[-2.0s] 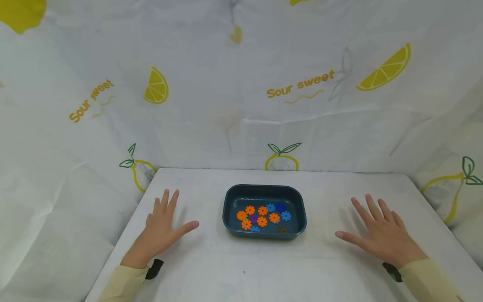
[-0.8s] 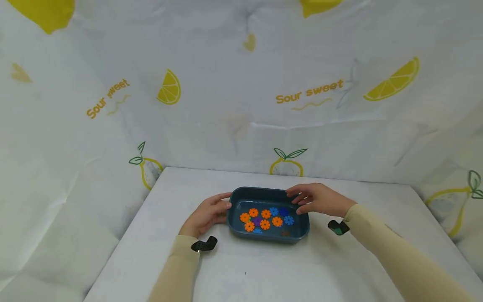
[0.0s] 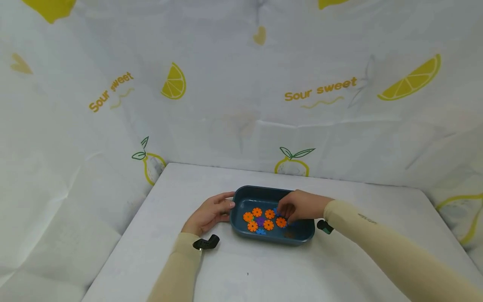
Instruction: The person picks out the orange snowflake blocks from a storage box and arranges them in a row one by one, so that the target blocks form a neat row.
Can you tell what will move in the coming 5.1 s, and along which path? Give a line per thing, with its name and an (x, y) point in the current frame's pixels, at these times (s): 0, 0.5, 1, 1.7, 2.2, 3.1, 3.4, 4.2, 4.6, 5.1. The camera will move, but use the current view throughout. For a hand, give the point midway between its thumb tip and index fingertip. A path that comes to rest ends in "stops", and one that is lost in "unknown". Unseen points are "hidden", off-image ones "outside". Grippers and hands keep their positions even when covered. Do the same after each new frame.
orange snowflake block: (281, 222) (281, 222) (281, 222) (283, 219) (298, 205) (333, 220) (331, 221) (333, 223) stops
right hand: (288, 220) (286, 223) (285, 226) (287, 222) (303, 208) (339, 224) stops

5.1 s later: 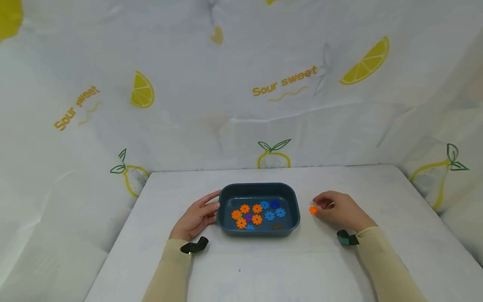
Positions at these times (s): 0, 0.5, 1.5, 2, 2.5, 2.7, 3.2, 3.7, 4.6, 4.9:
orange snowflake block: (257, 209) (257, 209) (257, 209) (257, 208) (261, 202) (269, 198) (296, 192) (318, 202) (328, 207) (328, 207)
right hand: (320, 209) (290, 186) (261, 209) (260, 211) (265, 205) (272, 201) (302, 194) (324, 204) (333, 210) (332, 210)

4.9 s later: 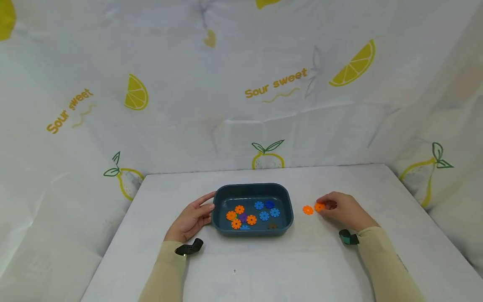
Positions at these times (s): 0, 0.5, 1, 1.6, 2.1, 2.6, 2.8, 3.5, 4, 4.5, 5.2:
orange snowflake block: (251, 220) (251, 220) (251, 220) (251, 220) (251, 220) (251, 220) (251, 220) (251, 219) (254, 211) (278, 195) (316, 200)
right hand: (325, 209) (324, 210) (324, 211) (305, 192) (260, 204) (255, 219) (255, 221) (254, 222) (258, 215) (283, 199) (319, 203)

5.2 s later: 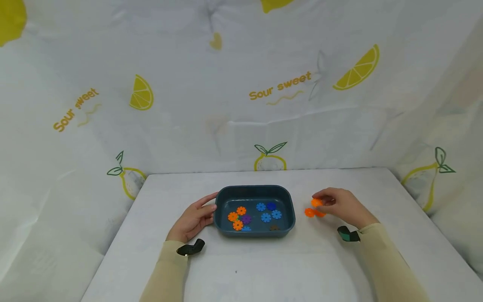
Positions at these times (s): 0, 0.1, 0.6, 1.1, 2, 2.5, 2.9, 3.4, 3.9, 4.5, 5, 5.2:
orange snowflake block: (317, 202) (321, 204) (332, 207) (331, 208) (331, 209) stops
right hand: (320, 205) (325, 206) (336, 210) (336, 212) (336, 213) (336, 213) (336, 213) (305, 194) (250, 203) (243, 211) stops

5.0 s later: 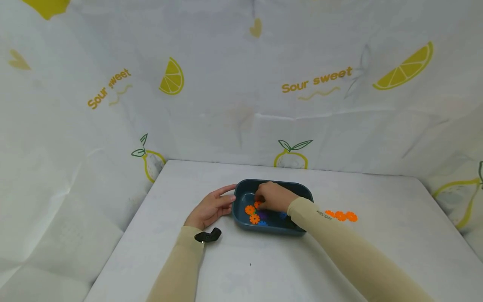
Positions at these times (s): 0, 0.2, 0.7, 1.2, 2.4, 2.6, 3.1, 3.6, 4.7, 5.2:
orange snowflake block: (257, 205) (258, 204) (259, 206) (265, 204) (334, 201) (349, 205) (368, 214) (369, 216) stops
right hand: (261, 207) (262, 207) (263, 208) (268, 207) (338, 204) (353, 208) (370, 217) stops

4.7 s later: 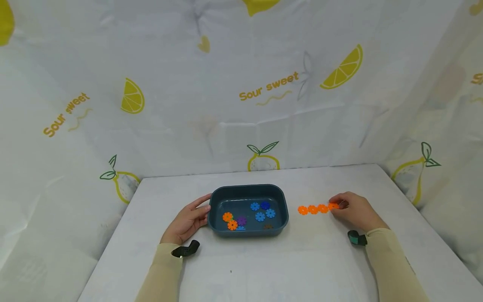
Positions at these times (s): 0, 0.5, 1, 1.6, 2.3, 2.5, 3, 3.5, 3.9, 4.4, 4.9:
orange snowflake block: (228, 217) (228, 217) (228, 217) (228, 217) (227, 216) (227, 216) (226, 215) (238, 206) (260, 197) (298, 194) (332, 196)
right hand: (337, 210) (337, 206) (284, 185) (236, 206) (229, 218) (228, 218) (228, 218) (239, 209) (262, 200) (300, 195) (335, 197)

